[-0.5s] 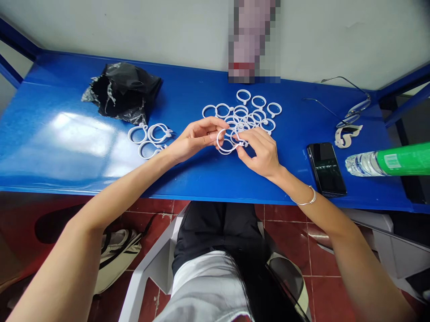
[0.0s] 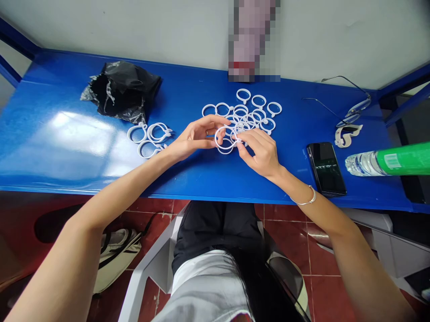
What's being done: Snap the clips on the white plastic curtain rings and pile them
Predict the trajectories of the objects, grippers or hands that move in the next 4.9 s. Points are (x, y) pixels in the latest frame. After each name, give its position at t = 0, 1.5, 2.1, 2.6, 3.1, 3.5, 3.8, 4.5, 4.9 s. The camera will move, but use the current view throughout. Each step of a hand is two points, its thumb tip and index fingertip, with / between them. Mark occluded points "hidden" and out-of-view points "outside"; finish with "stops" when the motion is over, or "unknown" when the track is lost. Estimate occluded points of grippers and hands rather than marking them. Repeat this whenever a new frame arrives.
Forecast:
left hand: (223, 145)/(231, 127) (230, 157)/(230, 134) (231, 159)/(229, 137) (230, 160)/(229, 136) (232, 156)/(235, 131) (230, 155)/(233, 132) (228, 155)/(231, 134) (229, 158)/(231, 140) (229, 157)/(230, 138)
right hand: (238, 143)/(231, 141) (233, 146)/(232, 145) (235, 149)/(234, 149) (233, 147)/(235, 148) (234, 148)/(233, 144) (232, 147)/(232, 144) (231, 147)/(234, 147) (232, 149)/(237, 154) (231, 147)/(234, 149)

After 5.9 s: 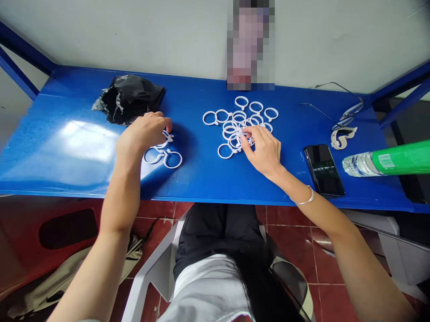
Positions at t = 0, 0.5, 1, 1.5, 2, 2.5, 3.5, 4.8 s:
white plastic curtain ring: (160, 140) (193, 156) (211, 153) (221, 149) (221, 152) (223, 154) (221, 155) (220, 157)
white plastic curtain ring: (179, 149) (194, 160) stops
left hand: (173, 131)/(168, 133) (204, 150)/(201, 154) (217, 146)/(221, 147) (228, 163)/(230, 142) (231, 164)/(225, 151) (231, 155)/(225, 164) (230, 166)/(224, 149) (230, 167)/(222, 153)
right hand: (242, 136)/(240, 132) (239, 141)/(235, 141) (228, 154)/(226, 147) (229, 153)/(230, 152) (230, 153)/(229, 149) (231, 155)/(225, 149) (231, 155)/(228, 150) (230, 157)/(232, 155)

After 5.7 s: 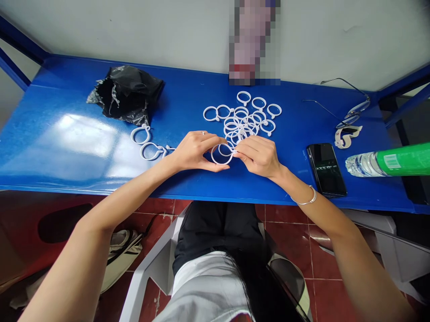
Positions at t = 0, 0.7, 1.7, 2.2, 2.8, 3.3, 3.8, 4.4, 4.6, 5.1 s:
white plastic curtain ring: (222, 154) (220, 152) (222, 148) (231, 133) (213, 141) stops
white plastic curtain ring: (194, 158) (194, 158) (194, 158) (194, 158) (193, 156) (216, 153) (222, 152) (226, 152) (227, 151) (228, 149)
left hand: (230, 168)/(227, 147) (231, 165)/(226, 147) (231, 161)/(229, 142) (223, 145)/(217, 136) (208, 154)/(196, 151) (226, 148)/(223, 148) (227, 149)/(230, 151) (230, 155)/(231, 147) (230, 155)/(234, 148) (228, 150)/(236, 146)
right hand: (232, 154)/(234, 155) (232, 153)/(234, 154) (232, 150)/(230, 149) (242, 137)/(239, 136) (245, 135)/(239, 130) (232, 150)/(227, 146) (229, 154)/(230, 147) (230, 152)/(232, 148) (231, 151)/(233, 147) (233, 150)/(232, 145)

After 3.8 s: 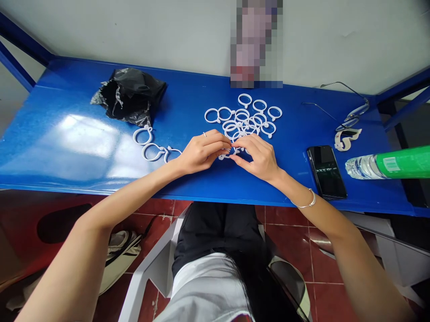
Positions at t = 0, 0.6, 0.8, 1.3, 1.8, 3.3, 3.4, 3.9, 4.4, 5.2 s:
left hand: (228, 150)/(231, 152) (231, 156)/(232, 149) (231, 157)/(235, 149) (229, 152)/(237, 148) (229, 154)/(241, 146) (232, 159)/(230, 134) (232, 160)/(230, 135) (233, 159)/(229, 134) (231, 159)/(229, 135) (232, 161)/(230, 139)
right hand: (230, 155)/(231, 148) (231, 154)/(233, 149) (232, 153)/(234, 149) (234, 151)/(233, 146) stops

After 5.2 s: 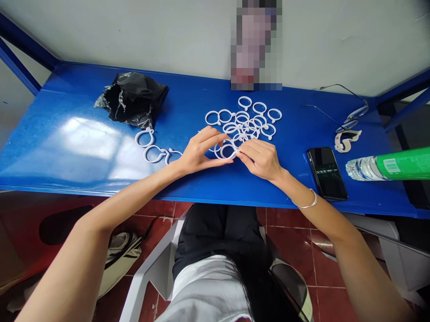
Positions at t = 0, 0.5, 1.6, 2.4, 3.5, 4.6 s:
white plastic curtain ring: (144, 139) (144, 139) (144, 139) hidden (226, 151) (224, 152)
right hand: (235, 153)/(236, 155) (236, 156)/(237, 158) (237, 149)/(238, 151) (247, 137)/(247, 142) (238, 149)/(237, 154) (232, 155)/(233, 151)

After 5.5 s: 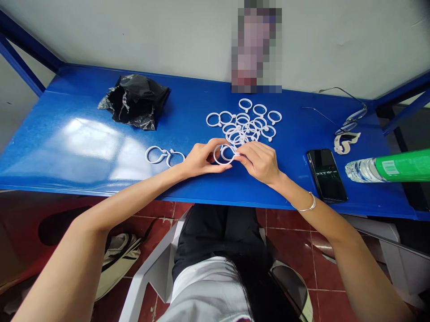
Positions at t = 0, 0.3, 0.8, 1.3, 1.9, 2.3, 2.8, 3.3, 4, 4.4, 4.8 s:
white plastic curtain ring: (224, 154) (226, 153) (225, 151) (225, 152) (226, 152) (226, 152) (225, 149) (226, 151) (227, 149) (236, 138) (235, 138)
left hand: (232, 167)/(229, 146) (233, 167)/(230, 145) (230, 162)/(228, 144) (229, 163)/(228, 143) (230, 165)/(231, 142) (230, 165)/(230, 143) (229, 161)/(229, 138) (229, 163)/(228, 141) (230, 162)/(229, 141) (220, 147)/(218, 133) (183, 148)/(179, 139)
right hand: (233, 157)/(233, 154) (234, 157)/(235, 155) (232, 157)/(236, 155) (233, 158)/(236, 159) (234, 156)/(238, 159) (234, 157)/(237, 158) (233, 155)/(234, 150) (235, 154)/(236, 155) (236, 153)/(235, 153) (248, 137)/(247, 139) (250, 134)/(248, 135)

